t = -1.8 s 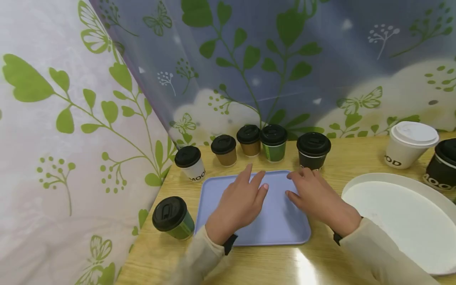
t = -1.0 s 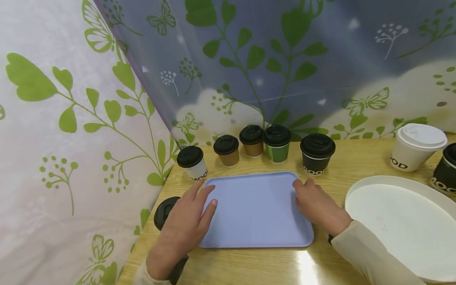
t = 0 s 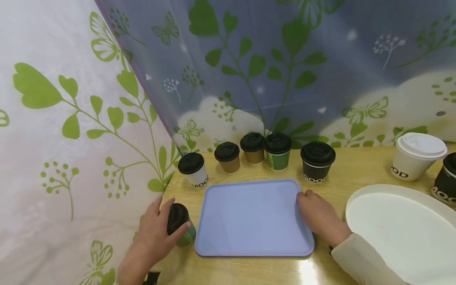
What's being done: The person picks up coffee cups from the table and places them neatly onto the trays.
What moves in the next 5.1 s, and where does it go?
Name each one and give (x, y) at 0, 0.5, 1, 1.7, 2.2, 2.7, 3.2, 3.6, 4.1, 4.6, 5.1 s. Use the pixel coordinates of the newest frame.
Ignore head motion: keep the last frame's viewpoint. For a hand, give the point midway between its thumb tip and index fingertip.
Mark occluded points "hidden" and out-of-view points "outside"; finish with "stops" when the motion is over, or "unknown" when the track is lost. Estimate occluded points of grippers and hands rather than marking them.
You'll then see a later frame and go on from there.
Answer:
green paper coffee cup with black lid: (180, 225) (179, 228) (180, 226) (181, 224) (183, 223) (185, 222) (187, 221) (191, 219) (192, 220) (191, 219) (196, 216)
left hand: (184, 207) (185, 208) (186, 207) (186, 204) (189, 203) (192, 202) (196, 202) (198, 202) (199, 203) (200, 202) (204, 201)

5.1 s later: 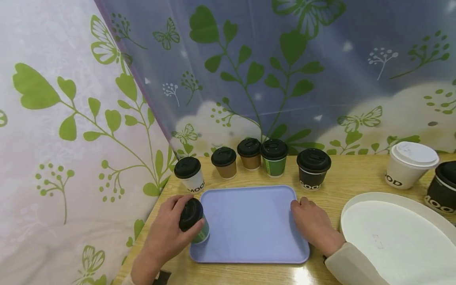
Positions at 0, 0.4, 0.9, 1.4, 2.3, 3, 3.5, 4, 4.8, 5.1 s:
green paper coffee cup with black lid: (193, 221) (195, 220) (197, 219) (199, 218) (202, 218) (203, 217) (203, 217) (203, 215) (202, 212) (203, 211)
left hand: (201, 205) (203, 204) (204, 204) (206, 203) (209, 201) (210, 201) (210, 200) stops

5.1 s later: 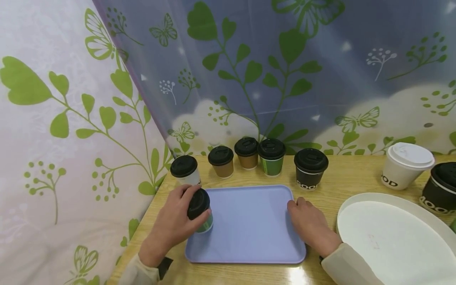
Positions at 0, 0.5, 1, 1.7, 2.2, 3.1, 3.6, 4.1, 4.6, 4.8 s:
green paper coffee cup with black lid: (199, 211) (200, 209) (199, 207) (197, 207) (197, 206) (197, 206) (202, 202) (202, 199) (202, 196) (201, 193)
left hand: (207, 196) (207, 194) (207, 193) (205, 192) (205, 191) (204, 191) (209, 188) (208, 186) (208, 181) (208, 179)

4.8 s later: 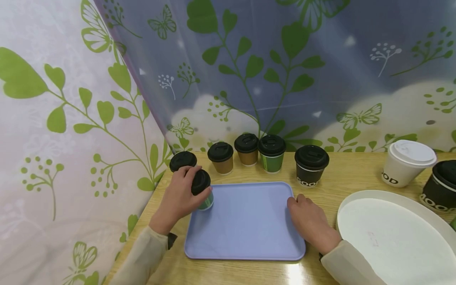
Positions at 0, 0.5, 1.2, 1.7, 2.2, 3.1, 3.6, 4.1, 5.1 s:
left hand: (207, 176) (208, 174) (210, 173) (211, 173) (212, 172) (197, 162) (183, 156) (187, 157) (186, 157)

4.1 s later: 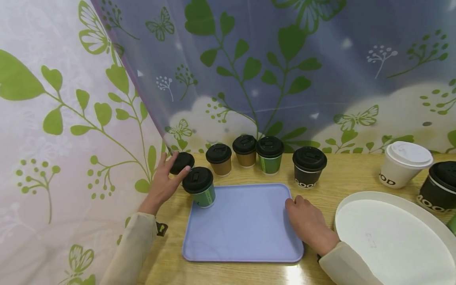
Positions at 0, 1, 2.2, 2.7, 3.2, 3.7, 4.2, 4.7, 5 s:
white MOOD coffee cup with black lid: (183, 169) (182, 169) (176, 173) (157, 168) (154, 168) (167, 188) (177, 208) (181, 216) (185, 218)
left hand: (185, 159) (184, 158) (178, 162) (154, 156) (149, 152) (167, 168) (187, 195) (192, 203) (195, 206)

